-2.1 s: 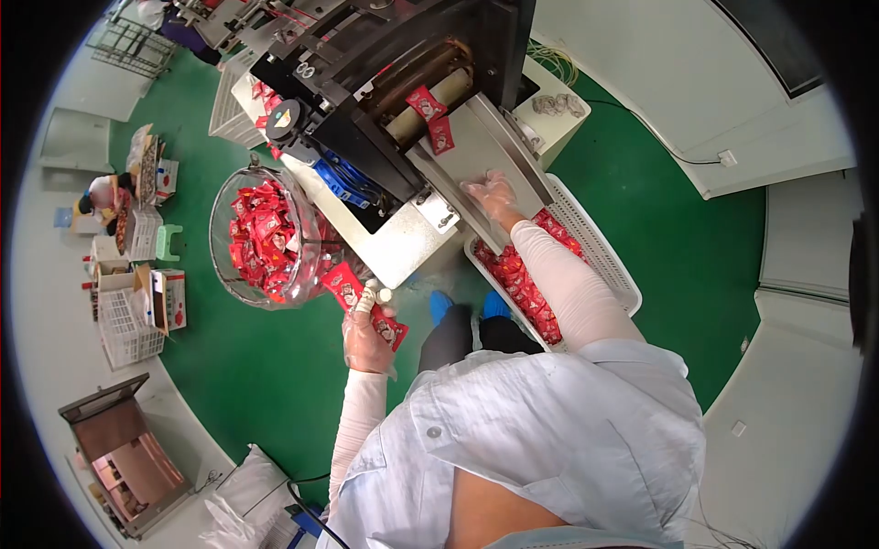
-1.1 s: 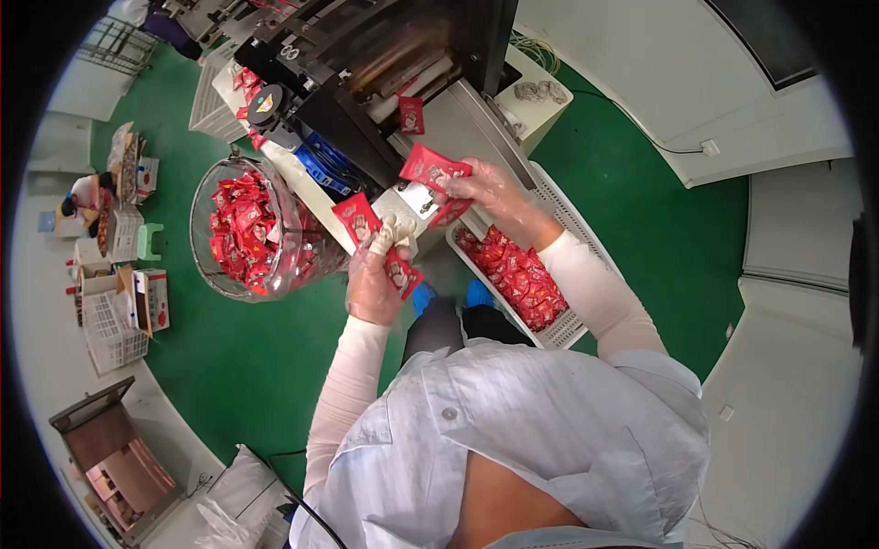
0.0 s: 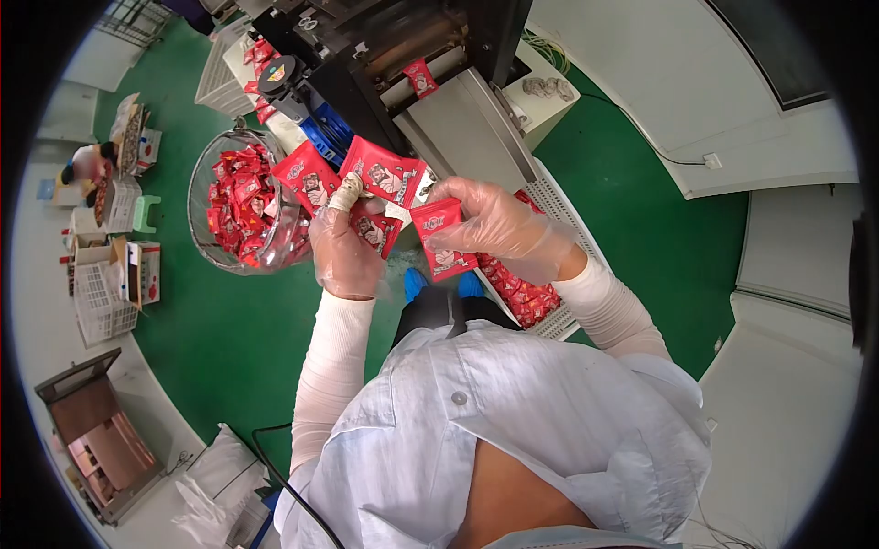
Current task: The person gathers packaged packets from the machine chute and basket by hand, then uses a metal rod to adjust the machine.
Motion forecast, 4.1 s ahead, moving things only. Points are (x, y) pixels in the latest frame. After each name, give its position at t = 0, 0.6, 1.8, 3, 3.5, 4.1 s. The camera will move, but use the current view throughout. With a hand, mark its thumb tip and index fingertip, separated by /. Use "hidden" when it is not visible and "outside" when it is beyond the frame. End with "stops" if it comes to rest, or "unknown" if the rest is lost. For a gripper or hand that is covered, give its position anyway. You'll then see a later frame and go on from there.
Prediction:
bunch of red packets: (334, 200) (319, 180) (355, 205) (347, 251) (369, 226) (359, 247)
red snack packet: (383, 172) (358, 148) (427, 176) (434, 205) (439, 207) hidden
red snack packet: (444, 237) (478, 242) hidden hidden hidden hidden
left hand: (348, 181)/(360, 183) (329, 159)/(344, 160) (388, 198)/(389, 185) (388, 235)/(382, 212) (407, 221)/(401, 214) (380, 238)/(385, 232)
right hand: (429, 246)/(426, 218) (468, 248)/(461, 220) (456, 203)/(451, 181) (450, 190)/(449, 190) (449, 193)/(442, 193) (523, 185)/(530, 180)

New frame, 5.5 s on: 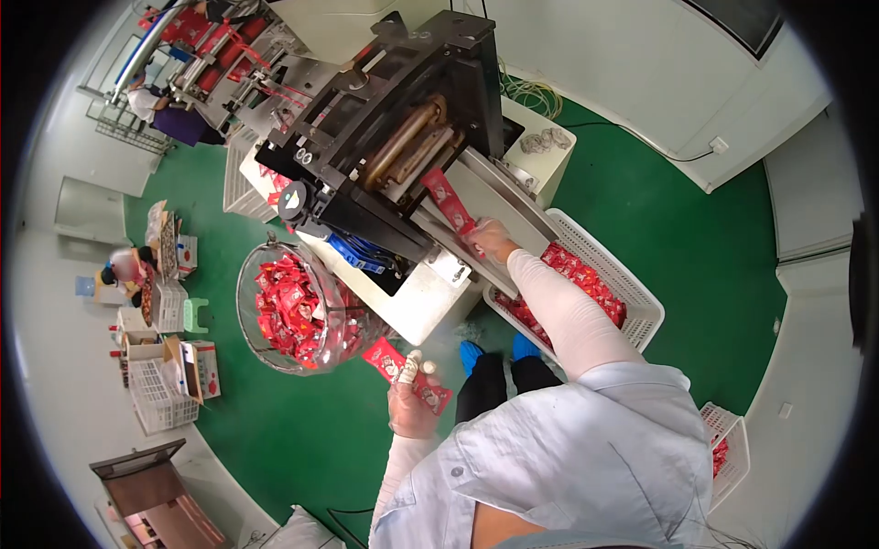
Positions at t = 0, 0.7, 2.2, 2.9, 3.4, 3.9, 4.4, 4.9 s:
bunch of red packets: (407, 376) (451, 303) (442, 377) (421, 326) (429, 333) (433, 329) (484, 307) (488, 285)
joined red packets: (449, 205) (474, 306) hidden hidden hidden hidden hidden hidden
red snack packet: hidden hidden (480, 224) (475, 299) (488, 336) (502, 337) (563, 320) hidden
left hand: (411, 364)/(419, 358) (448, 293)/(467, 277) (447, 377)/(454, 352) (414, 325)/(426, 289) (420, 337)/(432, 290) (424, 321)/(426, 300) (477, 292)/(484, 284) (475, 271)/(481, 254)
right hand: (462, 243)/(469, 241) (488, 332)/(479, 318) (474, 243)/(481, 233) (477, 321)/(459, 300) (486, 353)/(474, 341) (495, 355)/(494, 347) (560, 334)/(559, 323) (604, 294)/(616, 271)

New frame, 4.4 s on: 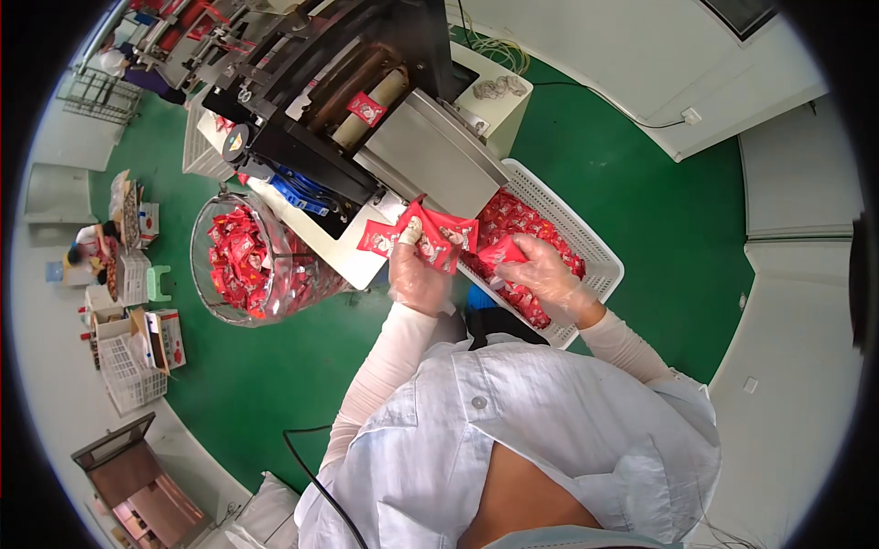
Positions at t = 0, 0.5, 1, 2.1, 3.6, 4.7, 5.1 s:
bunch of red packets: (416, 237) (417, 211) (407, 250) (355, 290) (340, 296) (339, 302) (327, 276)
red snack packet: hidden hidden hidden hidden hidden (412, 175) (372, 195)
left hand: (408, 221)/(417, 213) (402, 194)/(411, 180) (413, 238)/(422, 223) (355, 290)/(361, 268) (340, 296)/(347, 276) (339, 299)/(346, 280) (330, 276)/(339, 257)
right hand: (498, 267)/(498, 256) (546, 227)/(560, 204) (524, 228)/(524, 223) (462, 206)/(469, 199) (433, 185)/(449, 157) (409, 181)/(416, 179) (375, 199)/(380, 189)

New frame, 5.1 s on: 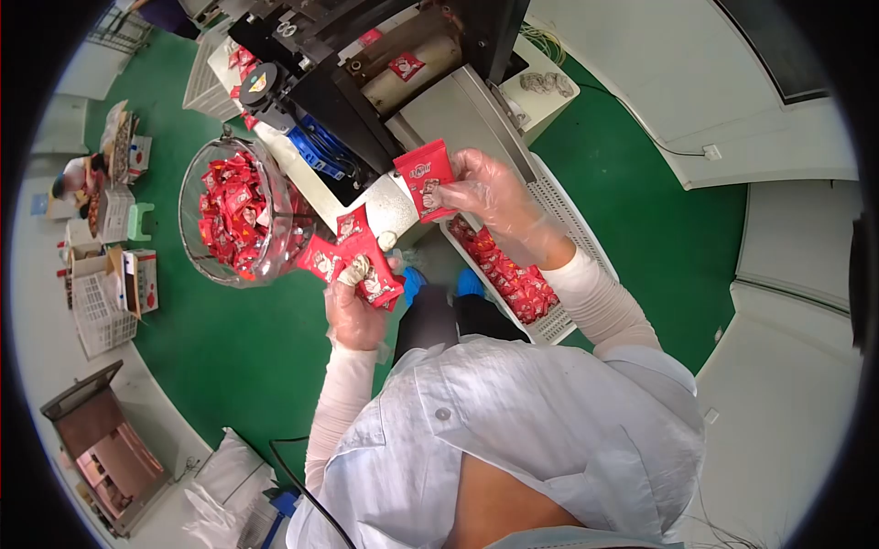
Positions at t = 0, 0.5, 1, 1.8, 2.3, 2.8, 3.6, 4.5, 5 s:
bunch of red packets: (352, 259) (360, 258) (366, 260) (364, 268) (353, 274) (343, 280) (354, 280) (345, 285) (366, 279)
red snack packet: (427, 180) (424, 211) (431, 219) hidden hidden hidden hidden hidden hidden
joined red packets: hidden hidden hidden hidden hidden (414, 87) (454, 158) hidden hidden
red snack packet: hidden hidden hidden hidden hidden hidden hidden (436, 121) (454, 159)
left hand: (358, 262)/(367, 238) (371, 262)/(383, 237) (378, 263)/(388, 240) (374, 270)/(381, 245) (361, 278)/(369, 254) (348, 282)/(352, 260) (361, 282)/(367, 258) (350, 290)/(355, 266) (358, 279)/(374, 252)
right hand: (433, 188)/(435, 175) (431, 217)/(434, 203) (434, 235)/(438, 219) (532, 226)/(539, 215) (475, 174)/(492, 163) (448, 155)/(473, 141) (445, 171)/(455, 165) (433, 141)/(459, 130) (449, 170)/(448, 168)

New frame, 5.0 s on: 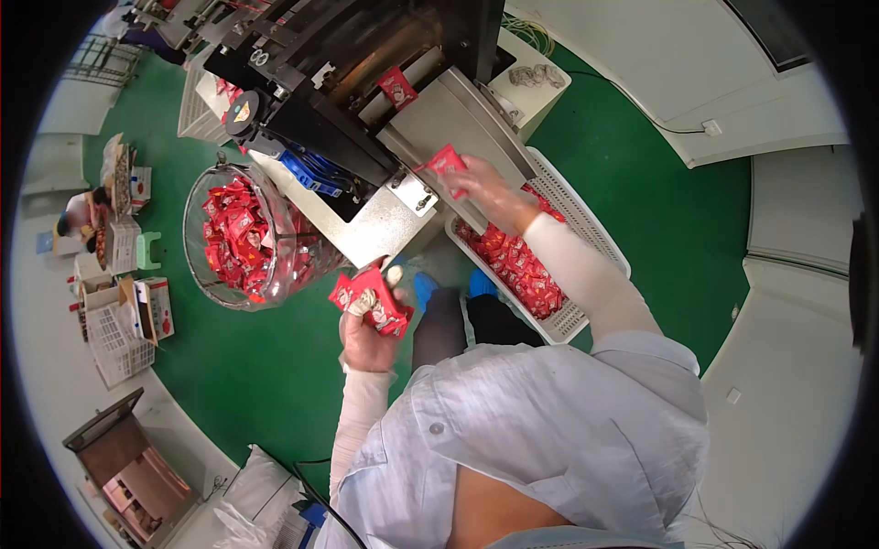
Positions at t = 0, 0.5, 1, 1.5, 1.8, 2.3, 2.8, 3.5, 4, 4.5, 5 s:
bunch of red packets: (371, 298) (392, 283) (362, 274) (335, 279) (315, 291) (312, 300) (321, 299) (329, 298) (445, 278) (368, 344) (227, 405)
red snack packet: (448, 167) (447, 267) (447, 284) (444, 271) (424, 282) (422, 295) (430, 290) (475, 262) hidden hidden hidden
left hand: (362, 299)/(376, 269) (381, 287)/(397, 244) (351, 304)/(375, 226) (331, 292)/(347, 220) (297, 318)/(307, 236) (296, 329)/(300, 247) (306, 322)/(306, 254) (314, 304)/(316, 246) (464, 279)/(477, 247) (366, 347)/(378, 308) (230, 411)/(231, 383)
right hand: (443, 180)/(442, 177) (471, 294)/(470, 281) (476, 291)/(464, 278) (448, 279)/(442, 265) (441, 293)/(423, 267) (423, 317)/(406, 276) (423, 307)/(409, 277) (470, 279)/(463, 256) (565, 290)/(559, 255) outside outside

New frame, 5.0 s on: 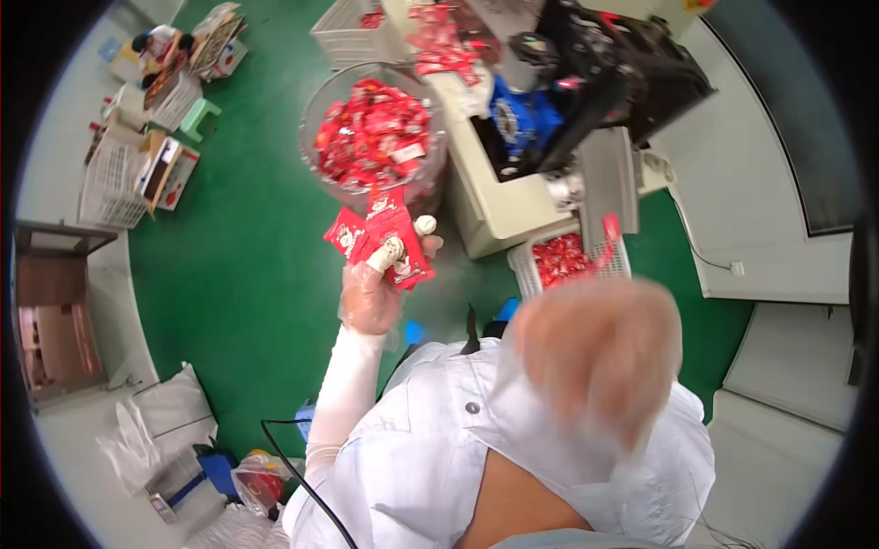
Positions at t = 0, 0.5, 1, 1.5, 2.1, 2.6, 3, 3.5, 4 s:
bunch of red packets: (380, 239) (255, 188) (251, 72) outside hidden hidden hidden hidden hidden
L-shaped metal rod: hidden hidden hidden hidden hidden (452, 17) outside (513, 24) (605, 46)
left hand: (393, 245)/(404, 218) (255, 185)/(263, 174) (260, 67)/(265, 65) outside (352, 37)/(355, 43) (380, 43)/(387, 50) (400, 18)/(414, 27) (481, 33)/(485, 33) (609, 55)/(609, 50)
right hand: (614, 436)/(595, 425) (444, 139)/(444, 142) (450, 81)/(458, 84) (463, 79)/(468, 80) (443, 55)/(444, 59) (462, 33)/(466, 36) (433, 39)/(442, 37) (561, 57)/(574, 51) (611, 20)/(611, 37)

